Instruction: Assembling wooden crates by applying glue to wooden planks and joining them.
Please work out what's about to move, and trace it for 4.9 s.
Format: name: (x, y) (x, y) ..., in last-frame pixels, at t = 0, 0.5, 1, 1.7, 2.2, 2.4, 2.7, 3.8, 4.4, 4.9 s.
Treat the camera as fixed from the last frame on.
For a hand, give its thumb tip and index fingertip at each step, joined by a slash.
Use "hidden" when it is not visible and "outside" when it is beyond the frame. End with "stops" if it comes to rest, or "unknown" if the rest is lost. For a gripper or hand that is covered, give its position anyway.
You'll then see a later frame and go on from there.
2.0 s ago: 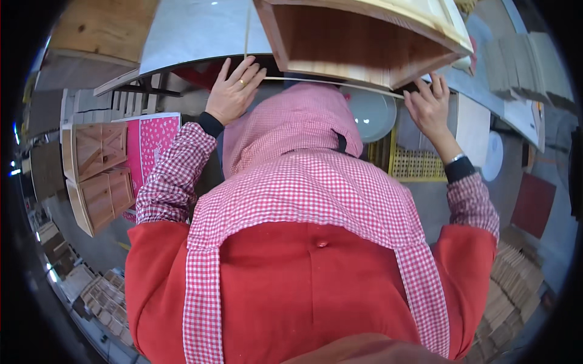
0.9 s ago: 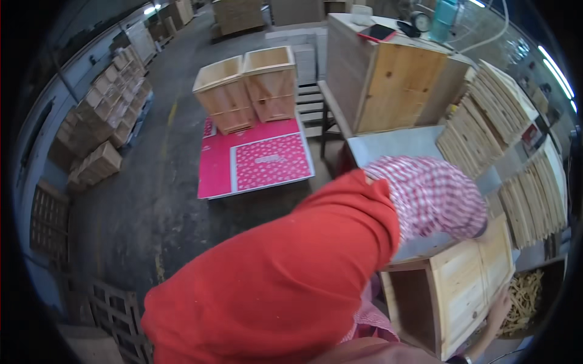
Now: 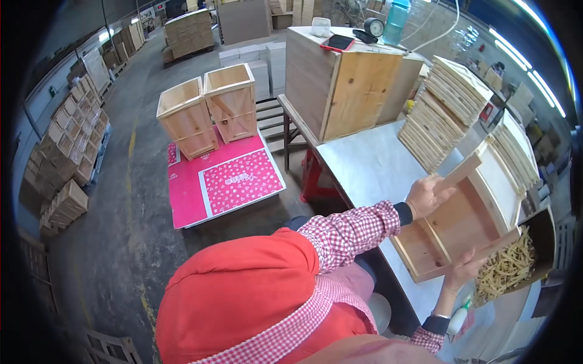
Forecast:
light wooden crate: (460, 218) (460, 221) (441, 211) (462, 244) (461, 226) (461, 225) (467, 232) (459, 211) (457, 188) (452, 206)
tan rubber band: (435, 241) (436, 245) (434, 244) (453, 253) (443, 240) (439, 237) (441, 227) hidden hidden hidden
left hand: (453, 191)/(447, 179) (447, 194)/(444, 191) (522, 247)/(535, 228) (513, 208)/(509, 196) (480, 173)/(474, 162) (480, 177)/(475, 167) (489, 192)/(479, 185) (486, 144)/(484, 161) (455, 112)/(458, 128) (459, 119)/(458, 132)
right hand: (471, 250)/(488, 248) (464, 261)/(476, 256) (457, 246)/(446, 250) (487, 280)/(482, 275) unknown

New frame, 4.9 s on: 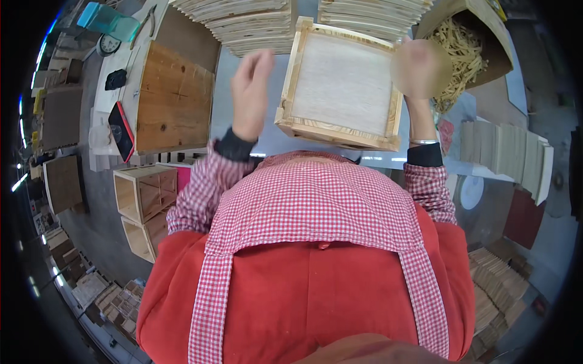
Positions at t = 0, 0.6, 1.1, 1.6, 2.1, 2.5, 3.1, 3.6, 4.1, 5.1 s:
light wooden crate: (342, 86) (324, 95) (304, 99) (305, 95) (325, 87) (339, 93) (339, 93) (339, 93) (339, 93) (348, 108)
tan rubber band: hidden hidden hidden (414, 70) (441, 52) (330, 72) (339, 76) (343, 139) (341, 127) (337, 137)
left hand: (261, 51)/(276, 52) (281, 19)/(295, 29) (254, 26)/(271, 31) (258, 23)/(273, 29) (283, 20)/(278, 10) (335, 71)/(334, 59) (260, 86)/(254, 79) (277, 141)/(266, 131) (264, 103)/(266, 76) (301, 68)/(309, 61)
right hand: (405, 38)/(401, 50) (389, 36)/(385, 44) (438, 57)/(438, 62) (420, 59)/(420, 62) (444, 44)/(442, 50) (361, 108)/(374, 102) (421, 92)/(436, 94) (399, 147)/(418, 148) (400, 146)/(405, 139) (424, 98)/(419, 87)

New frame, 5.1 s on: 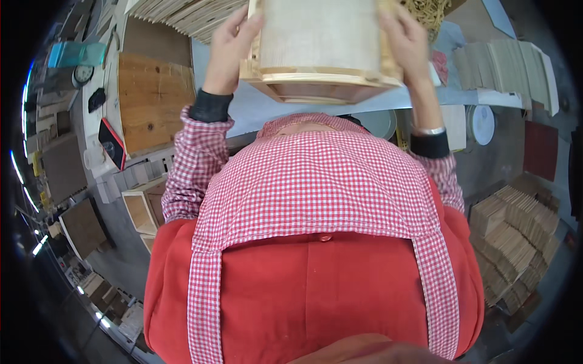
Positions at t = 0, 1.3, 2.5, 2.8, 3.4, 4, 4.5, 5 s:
light wooden crate: (323, 45) (303, 39) (322, 69) (326, 67) (312, 39) (385, 50) (369, 23) (340, 28)
left hand: (261, 18)/(270, 13) (347, 61)/(362, 36) (267, 18)/(285, 11) (254, 15)/(281, 3) (241, 37)/(259, 35) outside outside (262, 10)/(280, 12)
right hand: (393, 9)/(386, 3) (352, 69)/(353, 73) (393, 30)/(388, 15) (394, 25)/(389, 11) (385, 38)/(374, 36) (424, 86)/(417, 80) (443, 88)/(423, 61) (423, 42)/(407, 28)

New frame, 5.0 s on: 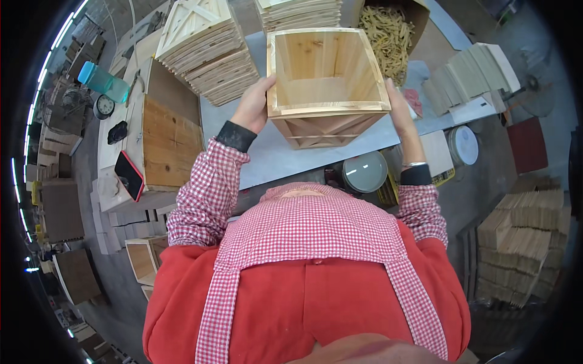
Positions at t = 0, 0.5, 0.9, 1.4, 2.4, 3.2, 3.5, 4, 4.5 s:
light wooden crate: (326, 84) (314, 96) (308, 104) (319, 102) (225, 197) (222, 288) (213, 300) (193, 307) (193, 307)
wooden panel with several knots: hidden hidden hidden hidden hidden hidden outside outside (310, 12)
left hand: (268, 72)/(280, 74) (269, 37)/(272, 41) (267, 41)/(274, 43) (267, 121)/(268, 108) (235, 266)/(226, 256) (229, 278)/(226, 279) (222, 280)/(222, 271) (258, 17)/(255, 27) (314, 70)/(300, 35)
right hand: (390, 80)/(376, 74) (362, 48)/(360, 38) (361, 55)/(362, 42) (385, 117)/(378, 110) (292, 126)/(272, 127) (272, 176)/(277, 179) (310, 99)/(312, 100) outside/(339, 4) (357, 46)/(361, 55)

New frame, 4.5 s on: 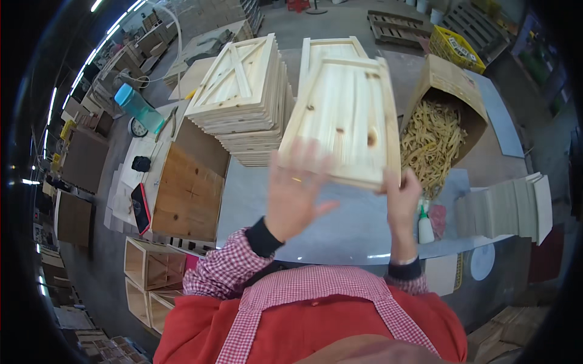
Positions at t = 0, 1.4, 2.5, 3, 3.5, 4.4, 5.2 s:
grooved wooden panel with one large knot: hidden (312, 238) (300, 244) (300, 244) (299, 245) (297, 246) (299, 250)
wooden panel with several knots: (344, 120) hidden (337, 244) (336, 248) (336, 248) (333, 250) (341, 241)
white glue bottle with green nozzle: (425, 227) (425, 227) (429, 224) (354, 200) (373, 216) (349, 214) (309, 238)
left hand: (327, 193)/(320, 155) (294, 263)/(300, 257) (282, 271)/(284, 264) (284, 273)/(285, 266) (284, 273)/(285, 265) (286, 273)/(287, 265) (288, 271)/(289, 263)
right hand: (388, 169)/(389, 179) (337, 200)/(344, 190) (423, 222)/(438, 219) (353, 195)/(368, 187) (372, 211)/(384, 200) (349, 208)/(361, 198) (307, 234)/(320, 223)

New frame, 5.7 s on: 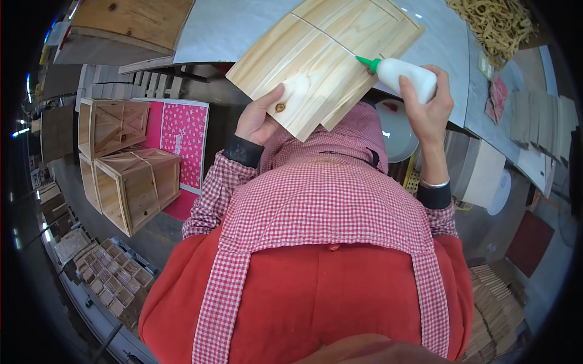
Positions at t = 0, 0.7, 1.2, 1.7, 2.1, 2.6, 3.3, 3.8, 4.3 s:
grooved wooden panel with one large knot: (310, 56) hidden hidden (308, 59) (312, 52) (314, 50) (313, 51) (311, 44) hidden
wooden panel with several knots: (378, 59) hidden hidden (365, 96) (373, 84) (400, 82) (417, 76) (448, 63) (448, 63)
white glue bottle with green nozzle: (404, 78) (439, 51) (416, 74) (360, 130) (363, 123) (427, 56) (439, 47) (451, 76) (481, 116)
right hand: (405, 77)/(423, 69) (452, 49)/(449, 57) (430, 69)/(430, 72) (372, 125)/(383, 114) (374, 122)/(385, 108) (440, 54)/(441, 60) (449, 48)/(449, 57) (469, 84)/(464, 81) (495, 135)/(486, 121)

